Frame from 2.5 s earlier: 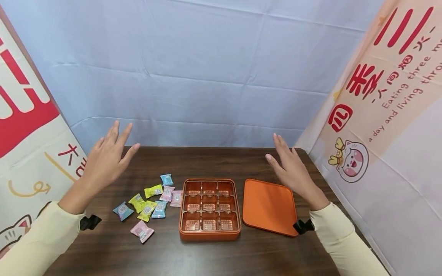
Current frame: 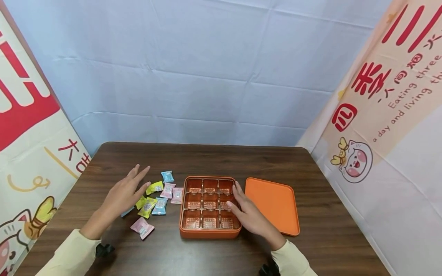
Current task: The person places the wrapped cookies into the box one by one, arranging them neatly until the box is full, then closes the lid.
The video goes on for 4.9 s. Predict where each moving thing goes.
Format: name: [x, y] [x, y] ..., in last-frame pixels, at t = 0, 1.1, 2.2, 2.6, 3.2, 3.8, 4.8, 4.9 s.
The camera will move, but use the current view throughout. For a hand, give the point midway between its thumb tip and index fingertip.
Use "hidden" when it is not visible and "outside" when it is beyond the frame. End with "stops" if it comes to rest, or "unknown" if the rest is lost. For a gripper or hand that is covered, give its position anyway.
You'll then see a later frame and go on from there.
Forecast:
yellow wrapped cookie: [147, 208] [147, 208] [147, 208] [147, 208] [147, 206] [147, 204] [150, 193] [150, 191]
left hand: [155, 176] [157, 190] [161, 203] [162, 204] [160, 207] [157, 201] [155, 189] [156, 187]

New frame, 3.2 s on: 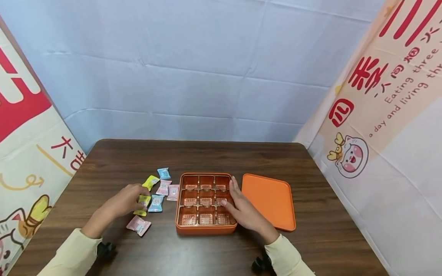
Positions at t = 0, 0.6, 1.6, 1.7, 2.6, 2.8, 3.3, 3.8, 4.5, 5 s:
yellow wrapped cookie: [143, 204] [142, 201] [145, 191] [145, 189] [151, 183] [152, 183] [157, 183] [162, 183] [167, 182] [171, 181]
left hand: [156, 204] [153, 198] [151, 186] [151, 185] [153, 179] [155, 179] [159, 179] [163, 179] [167, 179] [171, 178]

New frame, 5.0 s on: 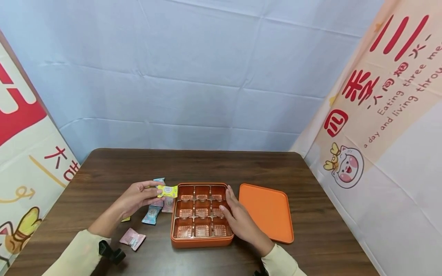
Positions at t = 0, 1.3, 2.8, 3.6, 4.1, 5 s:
yellow wrapped cookie: [167, 191] [178, 192] [183, 190] [183, 194] stops
left hand: [168, 188] [178, 188] [185, 186] [186, 186] [182, 184] [176, 191]

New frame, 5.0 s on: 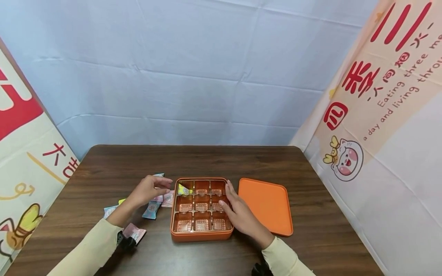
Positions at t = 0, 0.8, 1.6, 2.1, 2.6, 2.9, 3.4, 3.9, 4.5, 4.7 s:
left hand: [176, 187] [178, 192] [176, 195] [176, 197] [175, 195] [173, 195] [171, 198] [170, 195] [167, 193] [166, 193]

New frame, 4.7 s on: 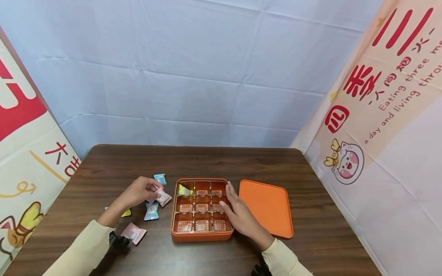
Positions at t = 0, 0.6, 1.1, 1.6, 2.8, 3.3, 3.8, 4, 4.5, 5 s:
pink wrapped cookie: [162, 197] [164, 194] [166, 192] [166, 192] [173, 195] [176, 196] [178, 198] [179, 199] [182, 199] [183, 199]
left hand: [167, 193] [167, 190] [168, 190] [168, 189] [174, 192] [177, 194] [179, 195] [181, 196] [183, 197] [185, 197]

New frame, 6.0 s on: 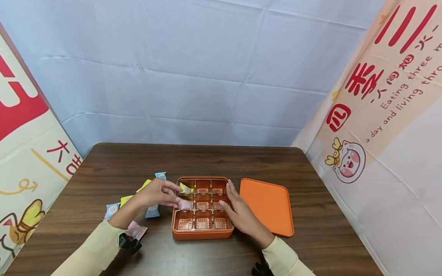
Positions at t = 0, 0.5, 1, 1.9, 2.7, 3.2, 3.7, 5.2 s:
left hand: [186, 195] [184, 193] [178, 192] [172, 191] [166, 198] [165, 203] [164, 207] [166, 209]

